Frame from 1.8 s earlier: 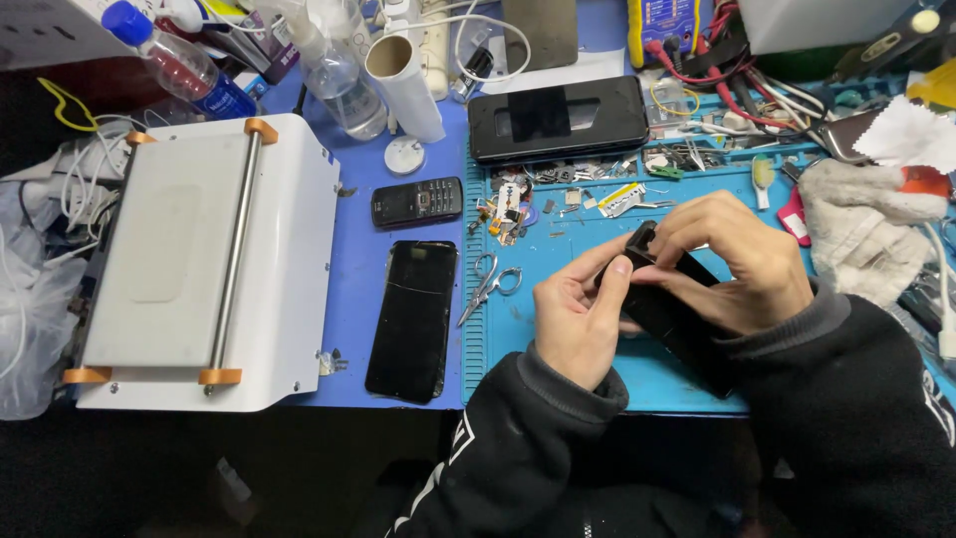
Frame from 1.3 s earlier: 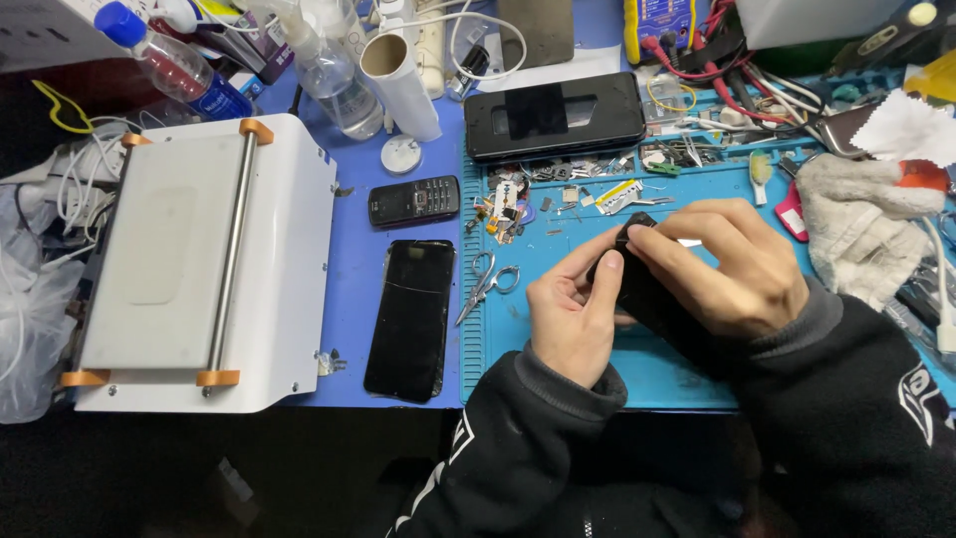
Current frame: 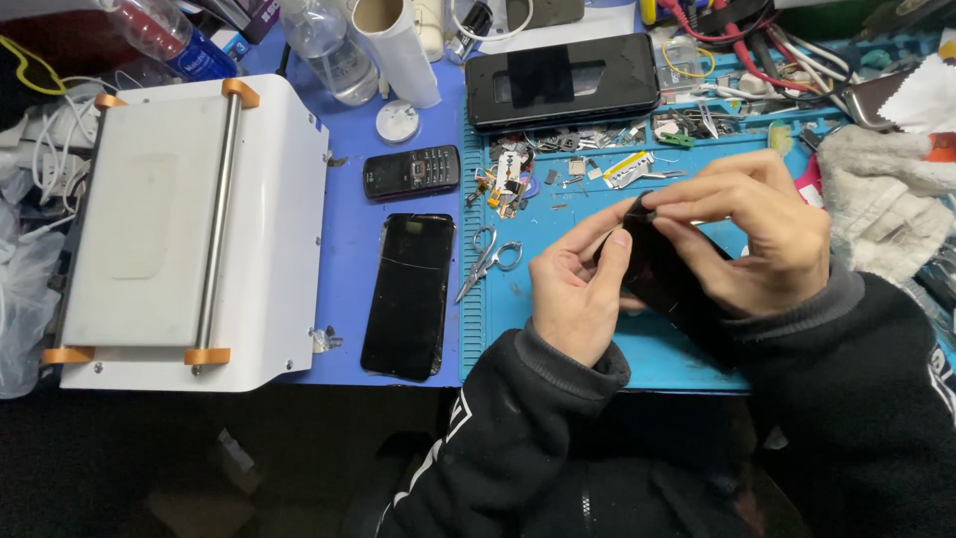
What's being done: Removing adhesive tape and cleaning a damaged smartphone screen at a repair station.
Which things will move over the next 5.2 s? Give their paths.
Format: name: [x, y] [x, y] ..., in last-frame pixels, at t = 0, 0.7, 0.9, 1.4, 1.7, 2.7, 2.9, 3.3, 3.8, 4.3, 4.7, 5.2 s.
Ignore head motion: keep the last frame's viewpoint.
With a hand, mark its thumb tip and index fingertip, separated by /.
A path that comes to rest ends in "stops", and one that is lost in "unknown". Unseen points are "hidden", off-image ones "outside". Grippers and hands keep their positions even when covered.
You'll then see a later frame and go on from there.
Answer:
cracked black smartphone display panel: [675, 284] [678, 274] [672, 285] [667, 277] [669, 280] [671, 271] [667, 270] [668, 269] [670, 271] [663, 269] stops
right hand: [665, 215]/[672, 207] [651, 241]/[651, 212] [651, 221]/[662, 198] [648, 222]/[656, 203] [648, 232]/[646, 207] [647, 237]/[655, 225] [648, 237]/[661, 231] [652, 235]/[666, 222] [655, 215]/[658, 204] [663, 234]/[637, 206] [648, 223]/[642, 213] [656, 232]/[650, 225]

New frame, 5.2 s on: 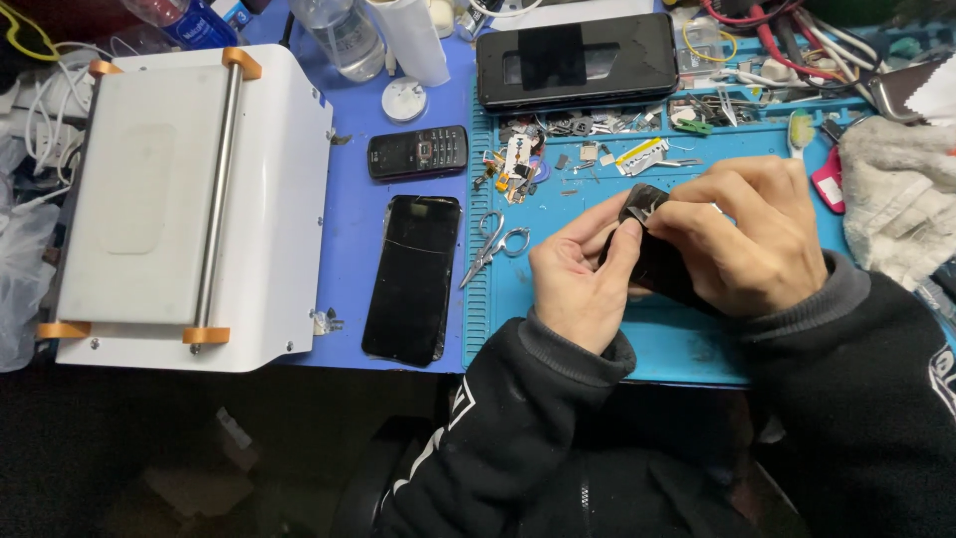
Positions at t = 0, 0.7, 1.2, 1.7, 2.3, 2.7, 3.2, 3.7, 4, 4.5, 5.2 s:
cracked black smartphone display panel: [672, 263] [677, 263] [686, 262] [685, 271] [682, 274] [679, 280] [680, 282] [678, 269] [697, 265] [710, 238] [657, 196]
small wad of clear adhesive tape: hidden hidden hidden hidden hidden hidden [642, 224] [681, 218] [735, 124] hidden hidden
left hand: [636, 225]/[641, 188] [632, 223]/[636, 191] [633, 227]/[636, 194] [633, 228]/[640, 196] [636, 231]/[642, 188] [641, 226]/[647, 193] [640, 228]/[645, 196] [628, 221]/[635, 188] [646, 224]/[642, 180] [620, 208]/[601, 162] [544, 214]/[527, 176]
right hand: [669, 224]/[664, 216] [668, 232]/[675, 214] [671, 210]/[674, 185] [663, 253]/[661, 216] [671, 224]/[664, 197] [662, 227]/[661, 211] [658, 226]/[670, 224] [684, 228]/[692, 219] [744, 168]/[741, 129] [842, 189]/[838, 179] [745, 248]/[750, 212]

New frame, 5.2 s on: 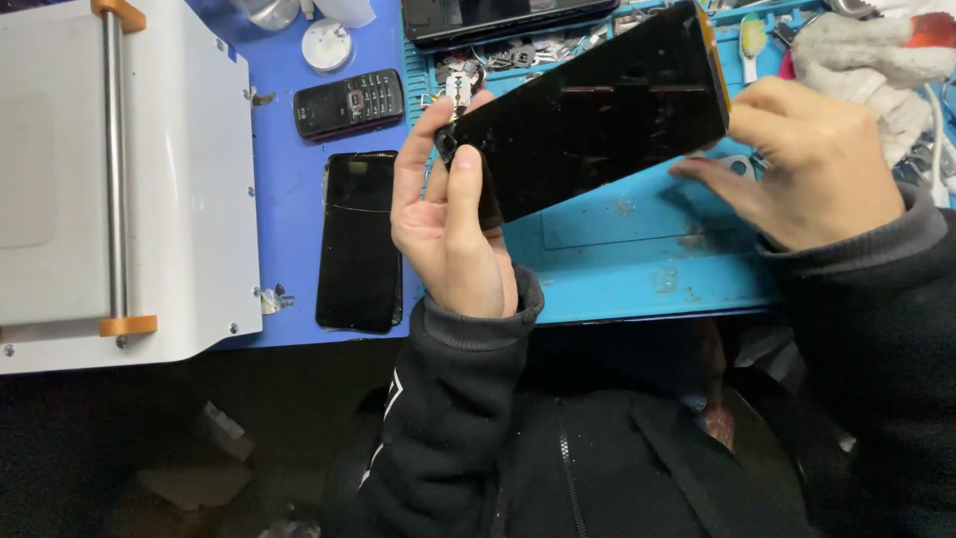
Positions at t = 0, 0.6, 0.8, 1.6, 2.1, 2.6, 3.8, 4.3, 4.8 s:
cracked black smartphone display panel: [590, 120] [523, 75] [554, 83] outside [726, 52] [707, 110] [906, 39] [848, 62] [779, 80]
small wad of clear adhesive tape: hidden hidden hidden hidden [619, 103] [619, 103] hidden hidden [613, 170]
left hand: [468, 154]/[446, 113] [422, 164]/[399, 122] [443, 169]/[416, 130] [538, 165]/[503, 118] [453, 147]/[460, 130] [593, 183]/[601, 160] [609, 106]/[626, 98] [614, 87]/[619, 65] [611, 188]/[594, 164]
right hand: [695, 169]/[697, 128] [642, 127]/[618, 117] [652, 139]/[627, 127] [683, 72]/[676, 41] [774, 83]/[765, 80] [743, 154]/[707, 186] [905, 119]/[849, 147] [871, 139]/[835, 165] [797, 156]/[786, 168]

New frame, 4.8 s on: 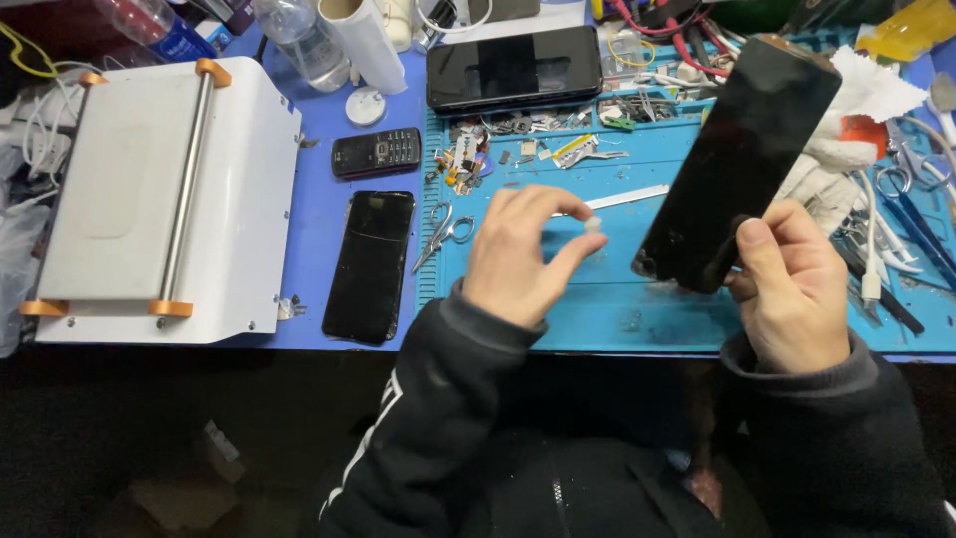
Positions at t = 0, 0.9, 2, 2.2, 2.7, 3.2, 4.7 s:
cracked black smartphone display panel: [738, 164] [558, 221] [550, 240] [577, 240] [602, 202] [530, 195] [516, 205]
left hand: [594, 240]/[582, 220] [600, 252]/[603, 234] [542, 223]/[545, 234] [575, 212]/[570, 212] [611, 199]/[567, 130] [515, 185]/[603, 180] [505, 200]/[577, 173]
right hand: [755, 226]/[749, 235] [595, 281]/[623, 244] outside outside [721, 276]/[702, 253] [629, 224]/[611, 227] [581, 278]/[587, 309]

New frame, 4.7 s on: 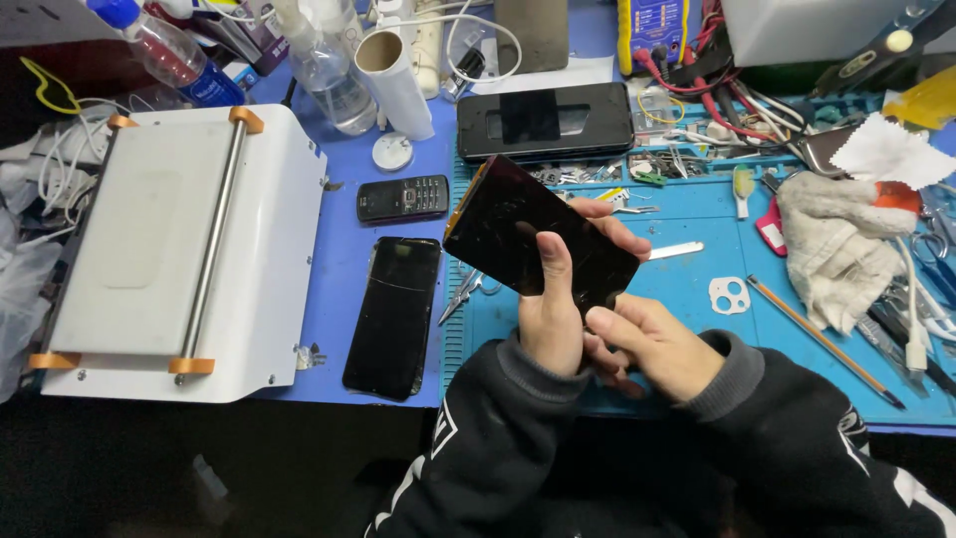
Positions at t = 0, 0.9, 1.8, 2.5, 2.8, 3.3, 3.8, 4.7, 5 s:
left hand: [537, 237]/[603, 212] [524, 234]/[599, 215] [517, 235]/[573, 213] [512, 236]/[589, 231] [515, 244]/[599, 240] [529, 258]/[606, 248] [516, 242]/[602, 241] [512, 243]/[597, 255] [503, 241]/[588, 250]
right hand: [596, 313]/[601, 344] [594, 325]/[590, 347] [597, 321]/[587, 337] [607, 318]/[591, 341] [595, 328]/[593, 340] [592, 330]/[594, 350] [621, 317]/[608, 349] [600, 331]/[594, 363] [602, 333]/[595, 358]

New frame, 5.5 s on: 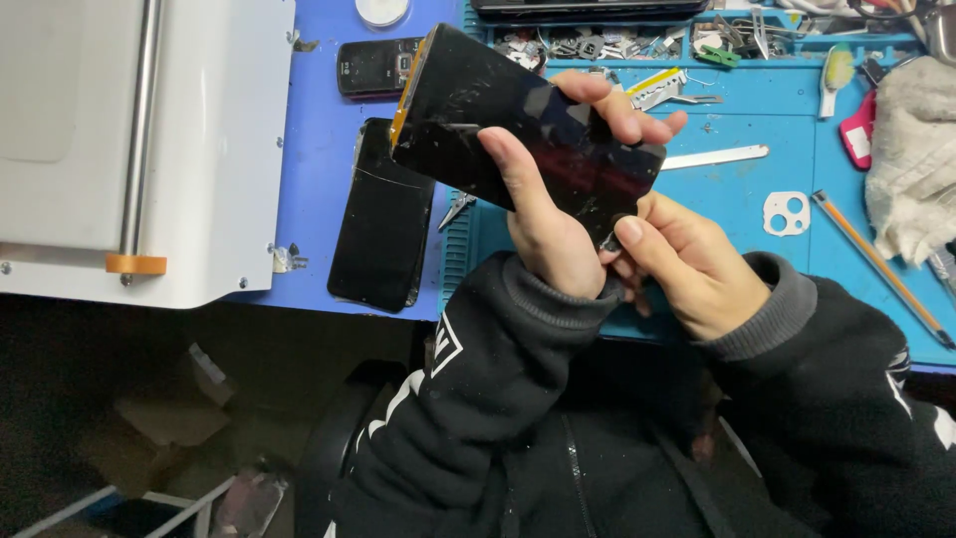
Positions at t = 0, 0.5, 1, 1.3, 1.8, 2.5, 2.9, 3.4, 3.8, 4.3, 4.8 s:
cracked black smartphone display panel: [523, 138] [501, 145] [501, 154] [496, 157] [506, 164] [505, 173] [489, 175] [512, 175] [525, 178] [514, 160] [516, 150]
left hand: [482, 141]/[604, 122] [453, 180]/[580, 124] [456, 215]/[592, 135] [457, 213]/[580, 139] [471, 230]/[598, 150] [464, 235]/[588, 155] [444, 221]/[558, 143] [504, 211]/[593, 138] [545, 209]/[607, 142] [493, 213]/[593, 138] [497, 217]/[609, 126]
right hand: [630, 227]/[610, 242] [624, 204]/[602, 239] [645, 214]/[614, 249] [612, 247]/[600, 256] [613, 249]/[599, 254] [620, 242]/[601, 244] [641, 244]/[613, 243] [632, 232]/[636, 214] [640, 234]/[635, 216] [654, 253]/[628, 212] [625, 247]/[622, 225]

